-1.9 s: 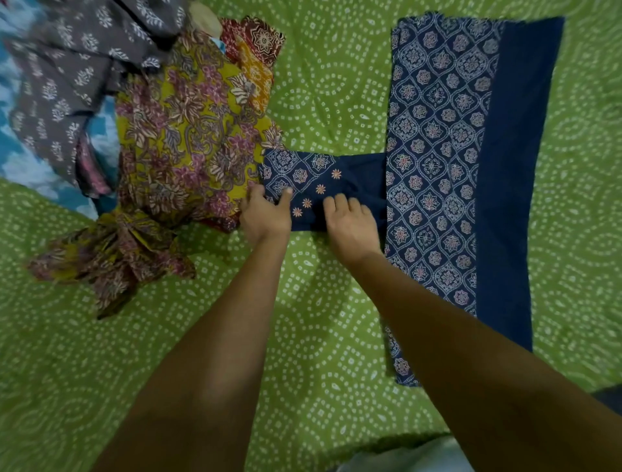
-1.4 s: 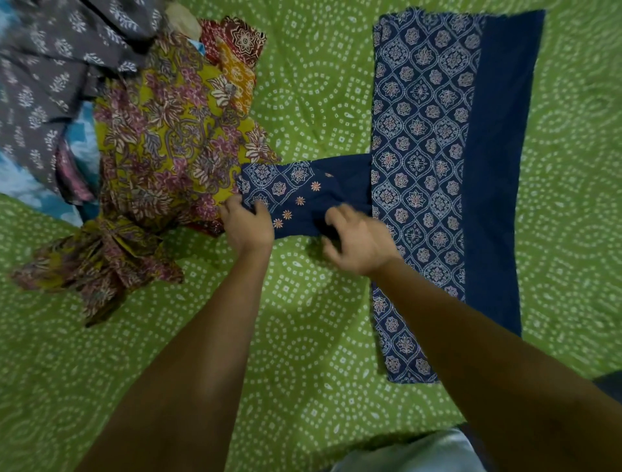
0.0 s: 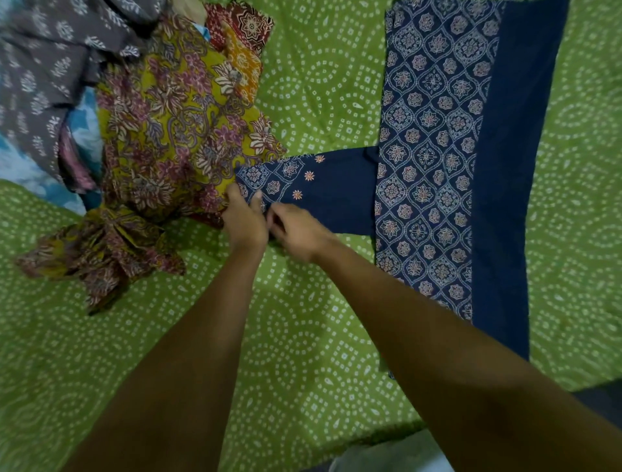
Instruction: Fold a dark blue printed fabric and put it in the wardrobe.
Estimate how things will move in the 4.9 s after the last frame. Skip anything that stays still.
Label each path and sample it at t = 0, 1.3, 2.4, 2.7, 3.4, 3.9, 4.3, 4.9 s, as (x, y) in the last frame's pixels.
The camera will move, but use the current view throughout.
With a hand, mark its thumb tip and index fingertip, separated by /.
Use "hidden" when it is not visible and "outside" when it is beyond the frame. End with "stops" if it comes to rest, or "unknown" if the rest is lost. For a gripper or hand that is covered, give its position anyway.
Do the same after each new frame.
dark blue printed fabric: (447, 185) (462, 190) (471, 153) (466, 158) (450, 185) (443, 181) (457, 139) (450, 194)
left hand: (254, 190)/(236, 186) (447, 218)/(419, 174) (409, 174)/(391, 191) (414, 240)/(401, 244) (388, 226)/(371, 225) (363, 235)/(418, 208) (381, 149)/(381, 160) (417, 165)/(397, 177)
right hand: (282, 212)/(280, 213) (483, 213)/(483, 211) (524, 182)/(507, 205) (509, 241)/(499, 246) (497, 240)/(501, 236) (496, 245)/(459, 224) (506, 182)/(500, 182) (506, 196)/(497, 203)

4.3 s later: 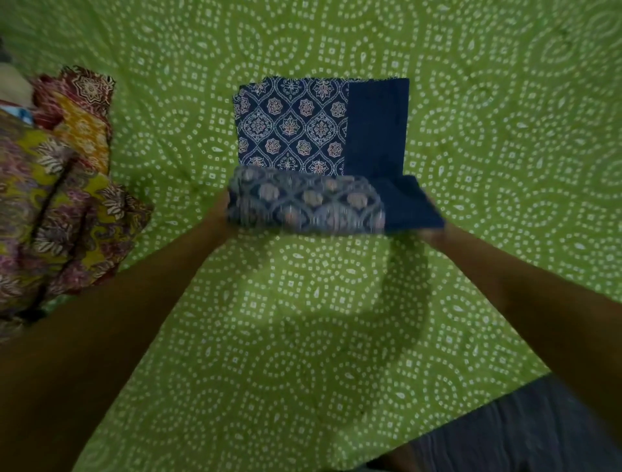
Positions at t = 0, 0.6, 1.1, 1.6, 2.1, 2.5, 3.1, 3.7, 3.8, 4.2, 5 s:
dark blue printed fabric: (326, 165) (323, 225) (325, 221) (327, 219) (324, 222) hidden hidden hidden hidden hidden hidden
left hand: (251, 189)/(257, 198) (270, 208)/(269, 215) (309, 204)/(298, 172) (310, 197)/(284, 164) (259, 257)/(219, 221) (385, 367)/(388, 394) unknown
right hand: (387, 199)/(379, 200) (377, 219)/(381, 222) (354, 200)/(372, 174) (358, 203)/(390, 176) (368, 226)/(368, 222) unknown

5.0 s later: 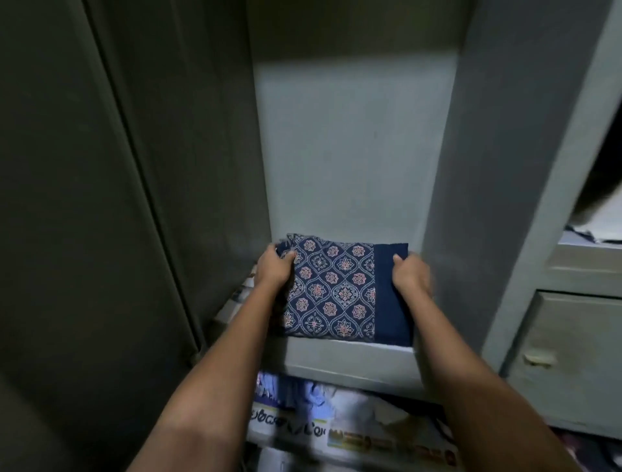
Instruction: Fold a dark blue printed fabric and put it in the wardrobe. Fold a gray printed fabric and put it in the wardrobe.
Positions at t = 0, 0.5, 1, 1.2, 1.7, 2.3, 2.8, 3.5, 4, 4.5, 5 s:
dark blue printed fabric: (343, 291) (345, 304) (337, 301) (339, 304) (339, 304) (339, 304) hidden hidden hidden hidden hidden
left hand: (293, 252)/(281, 248) (342, 282)/(325, 265) (310, 261)/(293, 250) (294, 259)/(295, 260) outside/(342, 424) unknown
right hand: (400, 254)/(406, 258) (353, 282)/(373, 269) (368, 276)/(392, 278) (385, 287)/(391, 293) outside unknown

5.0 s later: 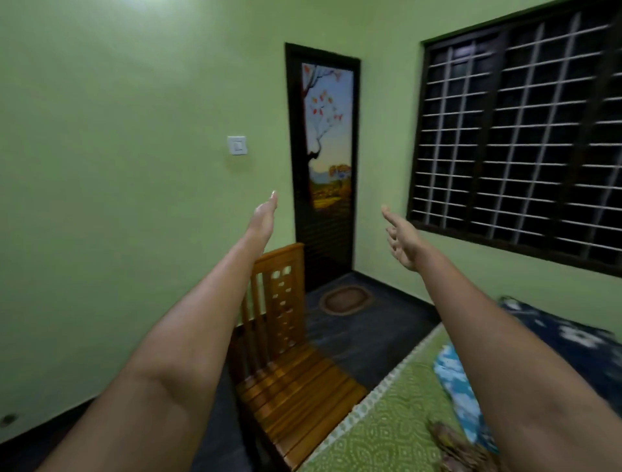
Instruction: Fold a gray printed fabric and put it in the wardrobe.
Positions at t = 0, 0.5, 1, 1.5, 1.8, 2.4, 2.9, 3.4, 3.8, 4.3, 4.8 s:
gray printed fabric: (539, 401) (539, 401) (539, 401) (539, 401) (539, 401) (538, 399) (511, 377) (476, 332) (452, 340) (480, 355) (489, 328)
left hand: (274, 192)/(273, 199) (390, 175)/(395, 185) (448, 207)/(451, 219) (480, 325)/(473, 335) (473, 430)/(471, 420) (461, 417)/(466, 416) (496, 338)/(495, 334) (487, 263)/(482, 247) (466, 263)/(482, 237) (485, 246)/(483, 252) (500, 226)/(519, 245)
right hand: (379, 206)/(384, 214) (526, 219)/(549, 234) (576, 268)/(601, 283) (564, 393)/(567, 399) (546, 443)/(556, 447) (531, 417)/(540, 422) (530, 342)/(532, 344) (550, 249)/(554, 251) (503, 242)/(500, 249) (537, 318)/(537, 324) (594, 311)/(589, 316)

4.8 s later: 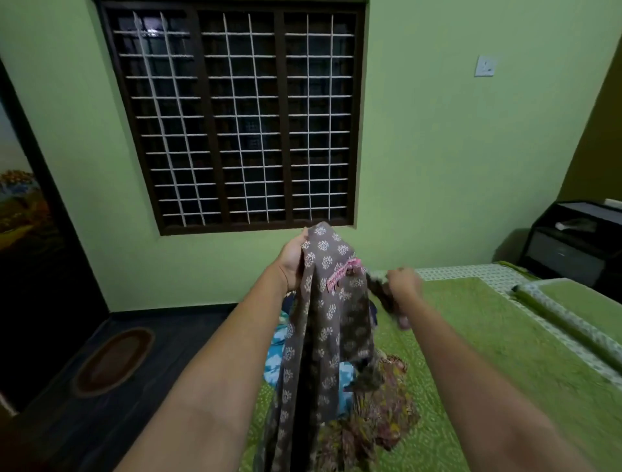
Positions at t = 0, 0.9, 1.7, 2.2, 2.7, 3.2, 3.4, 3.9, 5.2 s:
gray printed fabric: (321, 331) (324, 343) (321, 359) (322, 367) (329, 329) (334, 257) (342, 281) (346, 284) (484, 364)
left hand: (309, 230)/(334, 247) (244, 261)/(250, 277) (239, 272)/(231, 287) (252, 314)/(248, 312) (240, 246)/(232, 249) (278, 139)/(284, 141) (344, 156)/(347, 152) (340, 169)/(343, 167) (441, 272)/(436, 273)
right hand: (389, 281)/(387, 286) (372, 280)/(369, 278) (390, 266)/(395, 267) (392, 297)/(393, 294) (399, 239)/(408, 243) (405, 155)/(405, 151) (342, 150)/(342, 148) (344, 170)/(349, 166) (587, 298)/(598, 306)

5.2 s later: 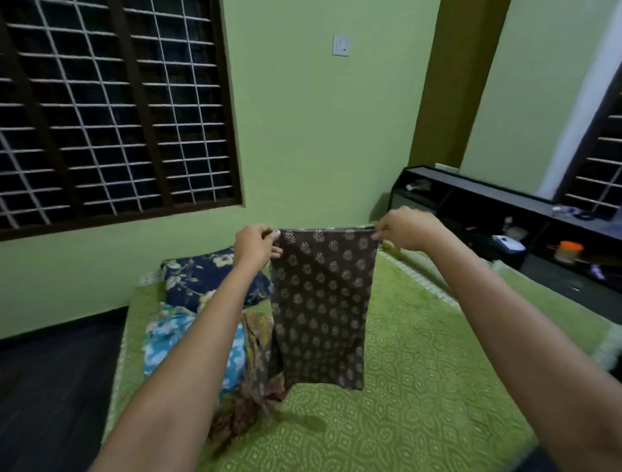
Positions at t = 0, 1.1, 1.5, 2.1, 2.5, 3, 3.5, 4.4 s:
gray printed fabric: (323, 304) (384, 273) (365, 259) (358, 332) (361, 338) (377, 388) stops
left hand: (274, 231)/(274, 233) (352, 227)/(354, 231) (354, 275)/(353, 276) (353, 394)/(359, 384) (360, 392)/(362, 395) (396, 421)/(393, 429) (372, 357)/(361, 347) (403, 457)/(394, 435)
right hand: (370, 234)/(380, 239) (408, 224)/(405, 223) (403, 273)/(402, 271) (399, 389)/(392, 383) (401, 394)/(398, 395) (398, 407)/(396, 411) (377, 355)/(376, 345) (404, 418)/(404, 406)

